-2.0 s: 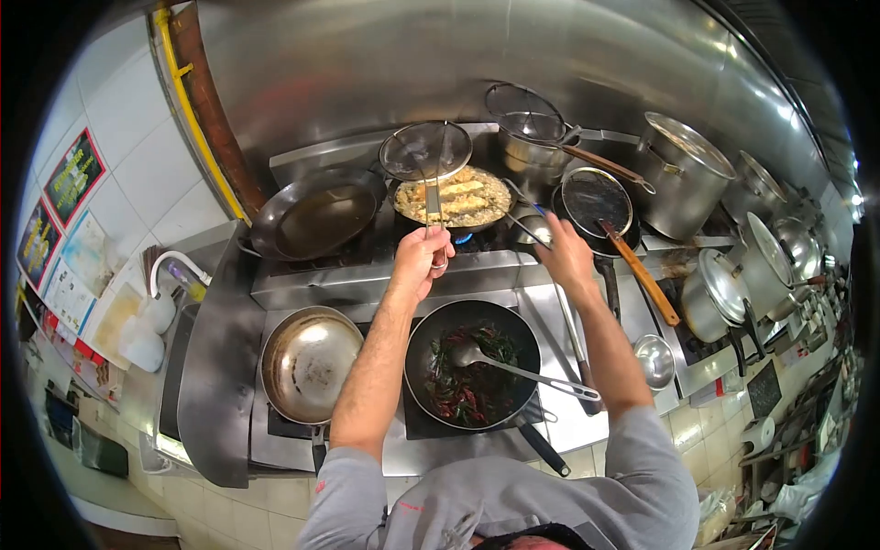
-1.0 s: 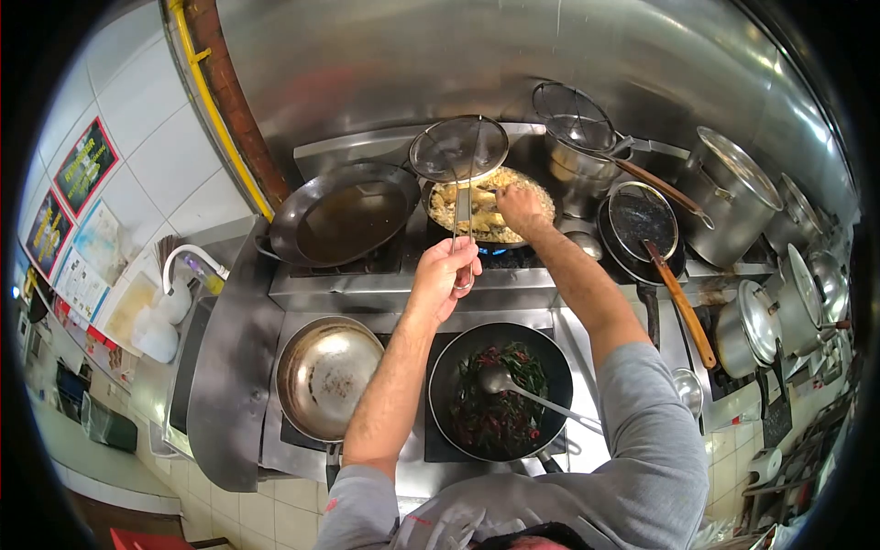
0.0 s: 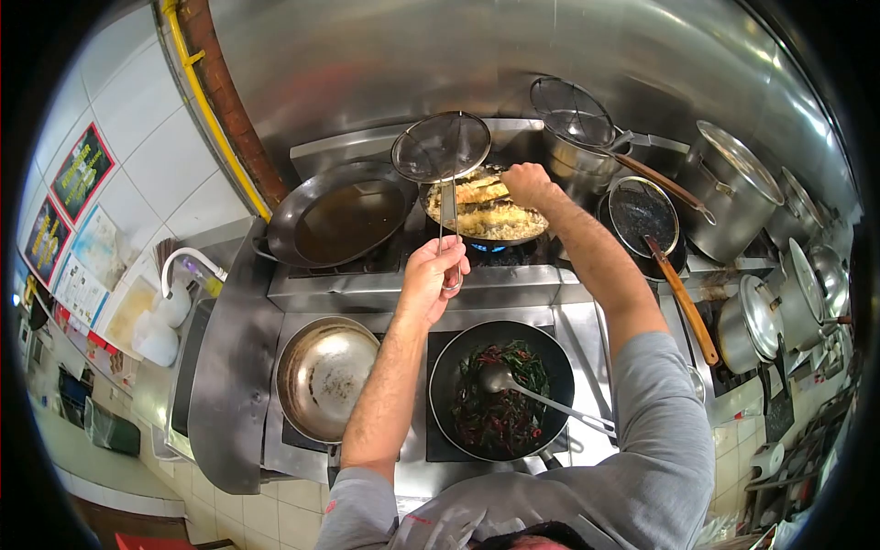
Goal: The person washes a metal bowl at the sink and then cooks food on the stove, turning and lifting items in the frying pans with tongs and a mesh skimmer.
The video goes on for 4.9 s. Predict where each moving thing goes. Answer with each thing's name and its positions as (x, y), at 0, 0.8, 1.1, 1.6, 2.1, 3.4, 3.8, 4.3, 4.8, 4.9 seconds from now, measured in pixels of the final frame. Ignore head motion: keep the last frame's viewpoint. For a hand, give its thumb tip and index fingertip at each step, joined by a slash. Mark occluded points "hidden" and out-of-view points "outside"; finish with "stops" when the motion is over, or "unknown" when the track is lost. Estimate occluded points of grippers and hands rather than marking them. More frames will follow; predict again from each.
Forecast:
metal mesh skimmer with wire handle: (441, 151) (442, 149) (440, 151) (444, 152) (454, 154) (451, 162) (452, 166) (448, 166) (444, 159) (438, 157)
metal tongs with blue grips: (495, 175) (503, 164) (510, 155) (532, 163) (527, 184) (534, 175) (529, 177) (522, 184) (516, 172) (522, 163)
golden battered fried food: (484, 197) (499, 183) (501, 175) (507, 168) (501, 190) (497, 199) (496, 199) (490, 211) (488, 204) (491, 198)
right hand: (516, 191)/(515, 187) (527, 165)/(520, 153) (536, 163)/(528, 144) (549, 176)/(552, 174) (542, 189)/(551, 195) (541, 179)/(550, 172) (536, 181)/(543, 174) (528, 186)/(535, 180) (529, 172)/(534, 163) (534, 170)/(540, 157)

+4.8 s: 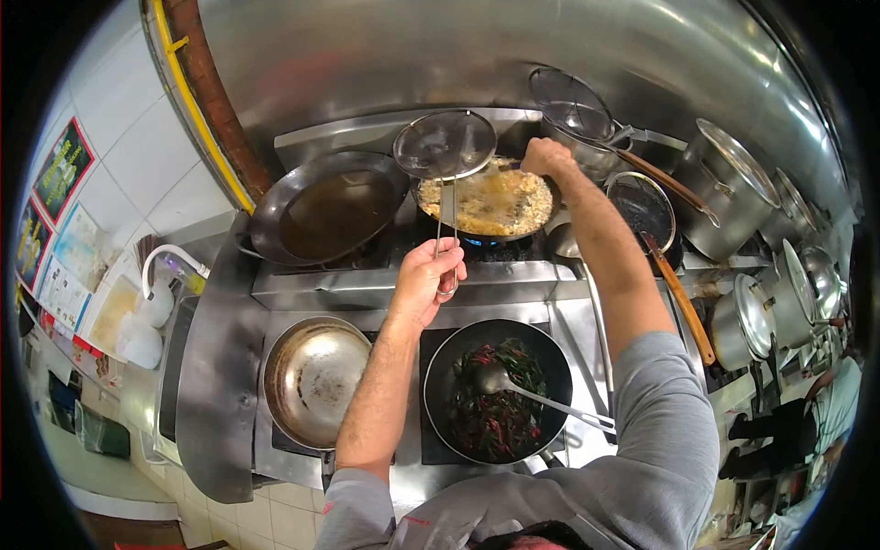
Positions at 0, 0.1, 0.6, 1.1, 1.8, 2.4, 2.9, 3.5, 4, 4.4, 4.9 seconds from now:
metal mesh skimmer with wire handle: (445, 150) (439, 148) (435, 146) (423, 149) (410, 148) (450, 143) (499, 171) (507, 205) (510, 208) (502, 201) (514, 175)
metal tongs with blue grips: (516, 165) (522, 155) (513, 158) (511, 171) (520, 174) (535, 161) (589, 220) (632, 320) (621, 349) (622, 365) (622, 365)
left hand: (460, 251)/(460, 248) (457, 249)/(459, 245) (455, 252)/(454, 246) (446, 256)/(443, 247) (439, 255)/(435, 246) (466, 263)/(460, 254) (504, 278)/(503, 277) (533, 289)/(529, 298) (524, 291)/(522, 300) (471, 380)/(461, 355) (428, 523)/(435, 517)
right hand: (530, 165)/(534, 156) (535, 163)/(541, 149) (533, 153)/(532, 151) (525, 159)/(527, 159) (534, 166)/(531, 163) (555, 176)/(557, 154) (614, 254)/(623, 252) (643, 357)/(657, 349) (616, 356)/(628, 351) (520, 257)/(506, 274) (555, 254)/(552, 252)

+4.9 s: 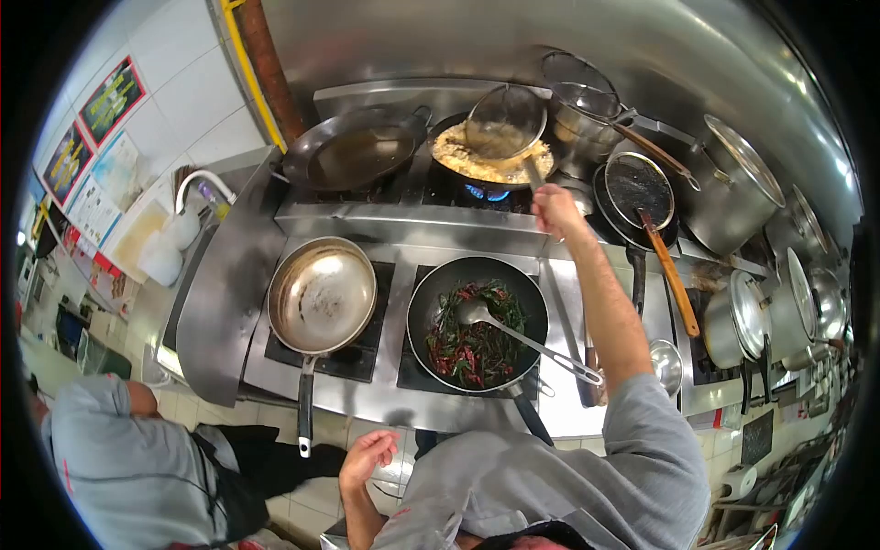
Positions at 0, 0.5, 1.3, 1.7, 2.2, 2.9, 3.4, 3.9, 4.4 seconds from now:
metal mesh skimmer with wire handle: (506, 125) (526, 114) (518, 120) (519, 109) (506, 129) (527, 126) (528, 138) (520, 154) (513, 158)
left hand: (387, 439)/(395, 436) (393, 500)/(402, 507) (369, 478)/(374, 483) (370, 469)/(372, 471) (372, 471)/(371, 469) (375, 470)/(373, 466) (375, 475)/(371, 471) (375, 458)/(369, 454) (408, 438)/(402, 432)
right hand: (537, 195)/(535, 194) (587, 195)/(583, 178) (585, 189)/(578, 173) (588, 181)/(583, 164) (597, 173)/(586, 158) (596, 175)/(595, 176) (596, 170)/(602, 176) (581, 186)/(585, 190) (561, 193)/(571, 198)

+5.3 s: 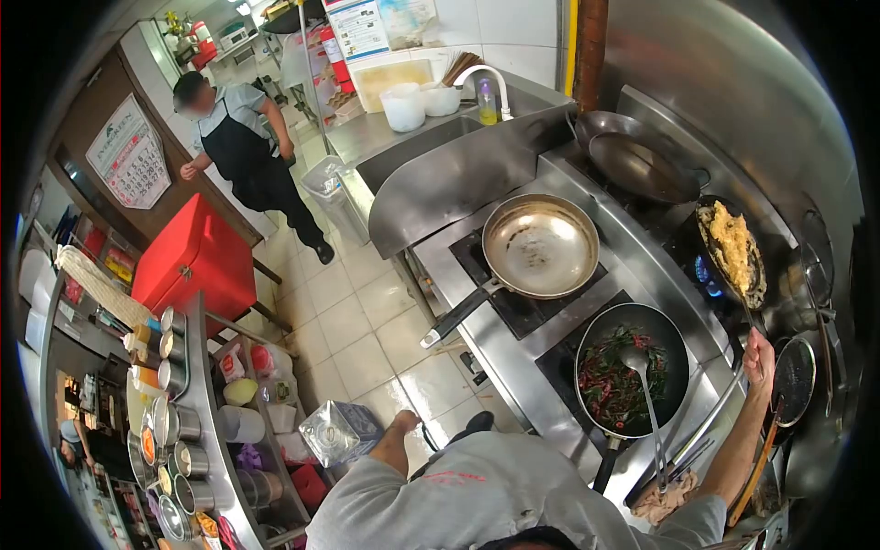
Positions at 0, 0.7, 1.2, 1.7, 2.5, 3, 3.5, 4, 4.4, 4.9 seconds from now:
metal mesh skimmer with wire handle: (743, 272) (740, 268) (739, 275) (743, 279) (757, 278) (767, 295) (776, 398) (794, 419) stops
golden battered fried food: (733, 247) (736, 247) (735, 248) (743, 255) (750, 251) (759, 265) (774, 370) (794, 391) stops
left hand: (417, 423)/(415, 422) (437, 403)/(434, 401) (432, 410)/(429, 407) (426, 424)/(428, 421) (455, 396)/(452, 393) (492, 410)/(493, 401) (510, 440)/(513, 424) (536, 457)/(531, 442) (548, 463)/(541, 448) (548, 453)/(550, 449)
right hand: (757, 328)/(756, 341) (754, 329)/(752, 340) (755, 331)/(753, 343) (754, 334)/(754, 350) (753, 327)/(752, 342) (751, 351)/(748, 366) (747, 456)/(742, 467) (757, 453)/(752, 462) (754, 447)/(749, 456) (760, 444)/(751, 459)

